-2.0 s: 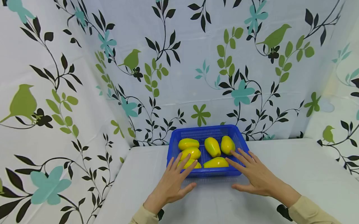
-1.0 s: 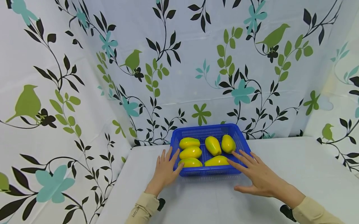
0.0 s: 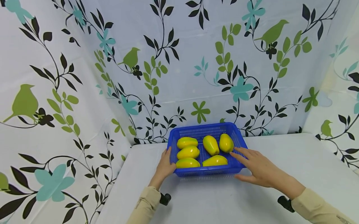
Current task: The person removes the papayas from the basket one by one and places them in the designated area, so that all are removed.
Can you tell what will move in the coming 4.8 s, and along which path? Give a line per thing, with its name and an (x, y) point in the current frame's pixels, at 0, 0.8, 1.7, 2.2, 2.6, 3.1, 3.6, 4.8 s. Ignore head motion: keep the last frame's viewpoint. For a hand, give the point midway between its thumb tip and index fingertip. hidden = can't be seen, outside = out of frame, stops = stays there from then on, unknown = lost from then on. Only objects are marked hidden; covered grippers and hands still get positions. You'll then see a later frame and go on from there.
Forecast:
blue plastic basket: (206, 149) (197, 159) (196, 162) (194, 165) (195, 165) (195, 165) hidden (193, 165)
yellow papaya: (226, 143) (226, 143) (226, 143) (226, 143) (215, 158) (215, 158) (214, 158) (218, 149)
left hand: (169, 155) (157, 166) (154, 168) (151, 172) stops
right hand: (229, 164) (220, 156) (214, 154) (210, 157) (206, 161) (206, 164) (206, 162) (211, 154)

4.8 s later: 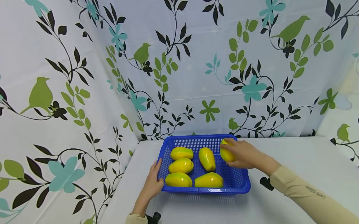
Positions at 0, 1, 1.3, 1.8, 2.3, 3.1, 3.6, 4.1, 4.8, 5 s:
yellow papaya: (228, 150) (245, 142) (249, 144) (249, 148) (248, 152) (248, 153) (244, 155) stops
right hand: (220, 154) (237, 145) (241, 146) (240, 150) (239, 153) (240, 154) (241, 147) (232, 140) (214, 139) (210, 141)

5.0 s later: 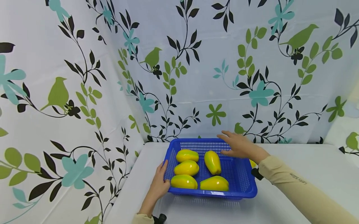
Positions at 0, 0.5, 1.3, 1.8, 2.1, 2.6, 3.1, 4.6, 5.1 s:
yellow papaya: (213, 162) (213, 162) (212, 163) (212, 162) (212, 162) (211, 162) (211, 162) (216, 156) (225, 154)
right hand: (216, 144) (209, 151) (206, 161) (207, 163) (207, 162) (205, 163) (204, 163) (208, 158) (219, 156)

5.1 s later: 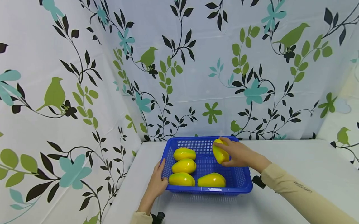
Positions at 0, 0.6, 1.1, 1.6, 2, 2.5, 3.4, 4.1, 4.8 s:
yellow papaya: (221, 151) (233, 150) (247, 151) (260, 159) (260, 166) (258, 173) (258, 174) (254, 177) (254, 177)
right hand: (215, 153) (227, 152) (241, 153) (251, 161) (250, 169) (248, 175) (247, 176) (245, 166) (235, 158)

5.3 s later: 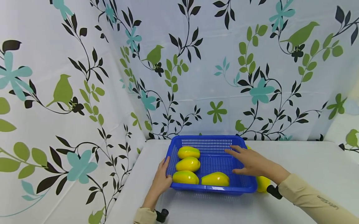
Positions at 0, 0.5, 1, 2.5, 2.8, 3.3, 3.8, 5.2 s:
yellow papaya: (215, 180) (215, 180) (215, 180) (217, 176) (219, 174) (223, 173) (233, 169) (221, 179)
right hand: (225, 161) (214, 165) (211, 173) (212, 173) (214, 170) (219, 169) (229, 166) (214, 178)

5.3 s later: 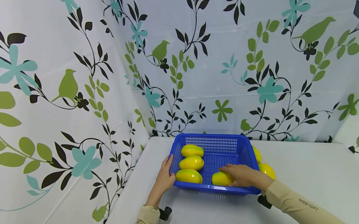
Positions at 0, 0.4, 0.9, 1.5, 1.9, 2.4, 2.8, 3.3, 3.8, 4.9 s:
yellow papaya: (225, 179) (226, 177) (230, 172) (244, 168) (256, 170) (271, 178) (278, 185) (283, 193) (279, 206) (269, 206)
right hand: (219, 178) (220, 175) (224, 170) (238, 167) (249, 168) (264, 177) (271, 183) (277, 190) (272, 203) (262, 203)

